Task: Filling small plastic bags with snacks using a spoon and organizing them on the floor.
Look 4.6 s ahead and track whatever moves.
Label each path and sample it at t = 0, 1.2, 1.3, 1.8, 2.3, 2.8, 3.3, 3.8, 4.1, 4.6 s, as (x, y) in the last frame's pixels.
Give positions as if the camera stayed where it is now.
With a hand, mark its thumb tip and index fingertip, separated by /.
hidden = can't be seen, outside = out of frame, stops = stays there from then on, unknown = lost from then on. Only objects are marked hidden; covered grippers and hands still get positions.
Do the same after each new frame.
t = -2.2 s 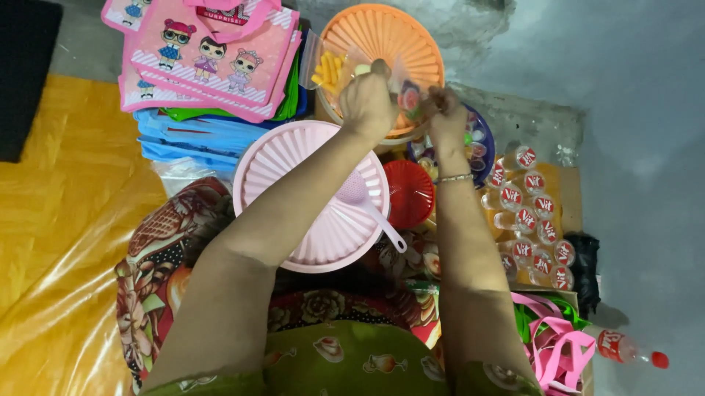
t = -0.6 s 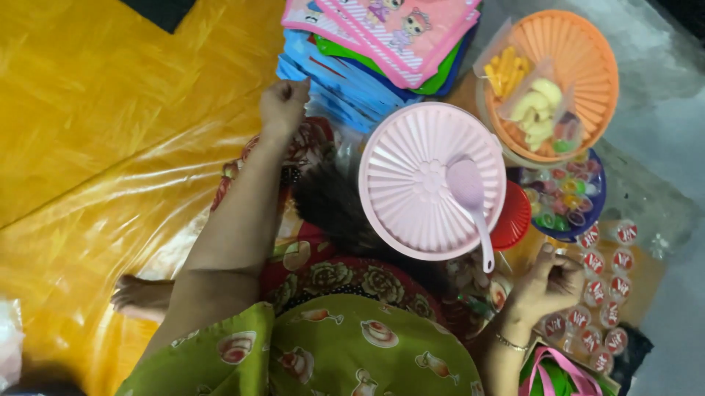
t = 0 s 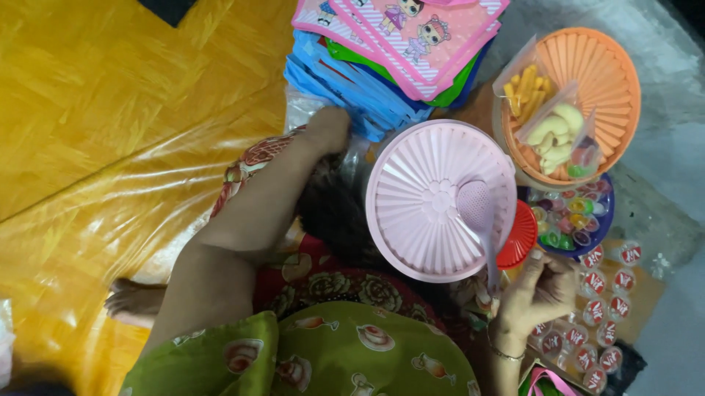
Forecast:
empty clear plastic bag: hidden hidden hidden (350, 114) (329, 122) (447, 255) (452, 278) (445, 292) (453, 293) (461, 263)
left hand: (339, 144)/(341, 133) (364, 132)/(364, 133) (367, 131)/(366, 133) (371, 107)/(365, 93) (360, 79)/(337, 90) (473, 193)/(478, 177) (481, 281)/(510, 222) (450, 265)/(447, 270) (445, 330)/(494, 261) (435, 274)/(448, 258)
right hand: (538, 250)/(536, 256) (545, 254)/(539, 262) (547, 249)/(542, 257) (540, 250)/(537, 259) (529, 257)/(523, 265) (498, 293)/(472, 251) (467, 274)/(463, 269) (456, 282)/(470, 307) (456, 278)/(471, 305) (452, 285)/(478, 289)

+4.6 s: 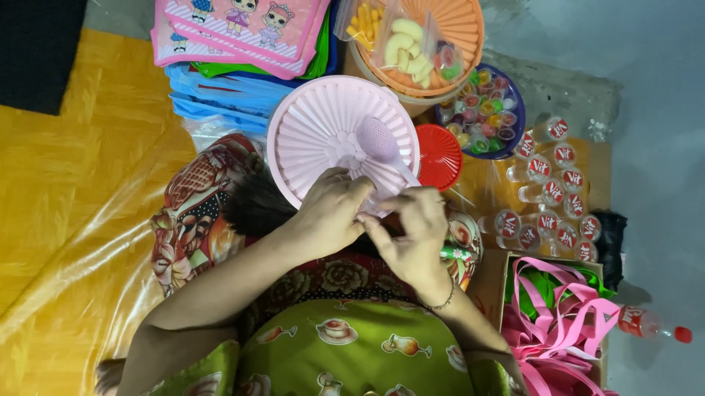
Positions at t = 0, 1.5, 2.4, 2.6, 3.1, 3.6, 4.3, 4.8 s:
empty clear plastic bag: (372, 196) (374, 188) (379, 189) (383, 187) (391, 185) (389, 194) (383, 197) (375, 195)
large container with pink lid: (343, 151) (341, 151) (328, 163) stops
left hand: (367, 220)/(367, 199) (331, 240)/(330, 198) (331, 246)/(335, 216) (360, 230)/(359, 153) (383, 214)/(383, 180) (388, 212)/(391, 174) (385, 217)/(388, 180) (376, 216)/(381, 181)
right hand: (364, 215)/(383, 206) (390, 194)/(393, 193) (403, 189)/(403, 189) (409, 193)/(406, 193) (371, 203)/(374, 199) (435, 115)/(452, 84) (445, 97)/(451, 83) (388, 84)/(407, 57)

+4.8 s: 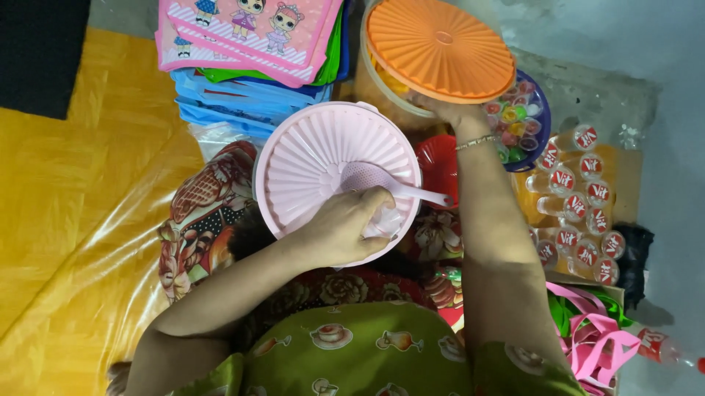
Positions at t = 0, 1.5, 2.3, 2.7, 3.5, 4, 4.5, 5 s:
empty clear plastic bag: (384, 220) hidden (329, 51) (358, 69) (340, 70) (333, 69) stops
orange ribbed lid: (441, 46) outside outside (419, 18) (404, 10) (400, 1) stops
bag of orange stick snacks: (391, 79) (401, 75) outside outside outside stops
bag of pale puff snacks: hidden hidden (503, 21) (556, 25) (468, 32) stops
left hand: (385, 242)/(391, 206) (382, 18)/outside outside (350, 26)/(350, 22) (328, 21)/(326, 2) (321, 12)/outside (326, 18)/outside (323, 21)/outside
right hand: (403, 92)/(425, 63) (404, 90)/(411, 72) (535, 18)/(537, 9) (613, 37)/(611, 32) (514, 35)/(500, 28) (494, 29)/(483, 18) (502, 46)/(495, 29) (502, 16)/outside

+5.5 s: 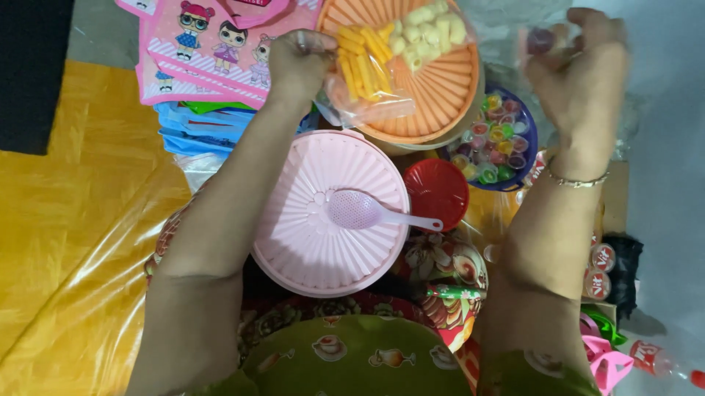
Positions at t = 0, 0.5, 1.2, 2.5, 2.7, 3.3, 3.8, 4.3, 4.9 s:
empty clear plastic bag: (334, 108) (356, 115) (346, 110) (389, 250) (379, 272) (378, 273) (326, 239) (363, 262) (348, 256)
orange ribbed lid: (398, 64) (417, 80) (416, 76) (419, 124) stops
bag of jelly cups: (542, 46) (443, 118) stops
left hand: (330, 56)/(334, 45) (351, 72)/(367, 65) (352, 60)/(342, 47) (395, 279)/(402, 199) (373, 312)/(386, 235) (382, 292)/(389, 241) (351, 260)/(346, 222) (350, 281)/(359, 249) (334, 265)/(346, 227)
right hand: (526, 42)/(570, 17) (473, 107)/(478, 88) (471, 117)/(481, 101) (378, 272)/(383, 273) (394, 265)/(396, 270) (375, 300)/(376, 307) (455, 206)/(468, 200) (447, 200)/(475, 185) (410, 224)/(443, 175)

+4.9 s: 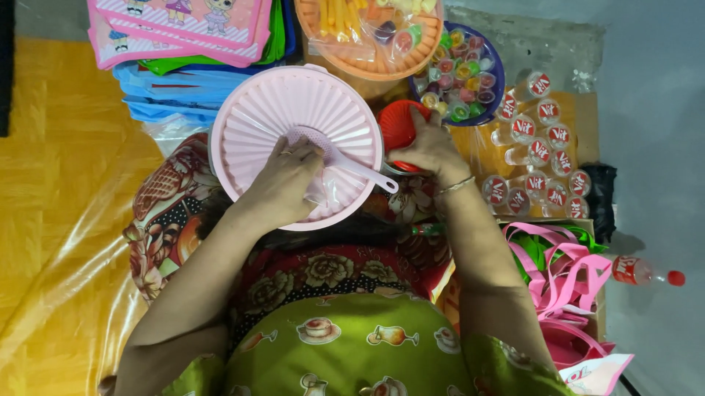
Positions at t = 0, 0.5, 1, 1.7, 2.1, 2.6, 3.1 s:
empty clear plastic bag: (326, 192) (328, 192) (328, 191) (323, 184) (299, 159) (309, 171) (310, 178)
pink plastic spoon: (342, 161) (342, 161) (342, 161) (345, 160) (453, 115) (409, 116) (440, 105)
small red lid: (403, 132) (464, 160) (446, 161) stops
left hand: (314, 203)/(321, 165) (317, 204)/(324, 167) (319, 205)/(325, 172) (328, 193)/(330, 166) (315, 172)/(306, 137) (313, 187)/(312, 149) (314, 192)/(317, 153)
right hand: (385, 160)/(412, 110) (441, 164)/(465, 156) (440, 125)/(428, 158) (363, 184)/(365, 171) (464, 139)/(471, 135) (423, 137)/(423, 144) (447, 126)/(460, 113)

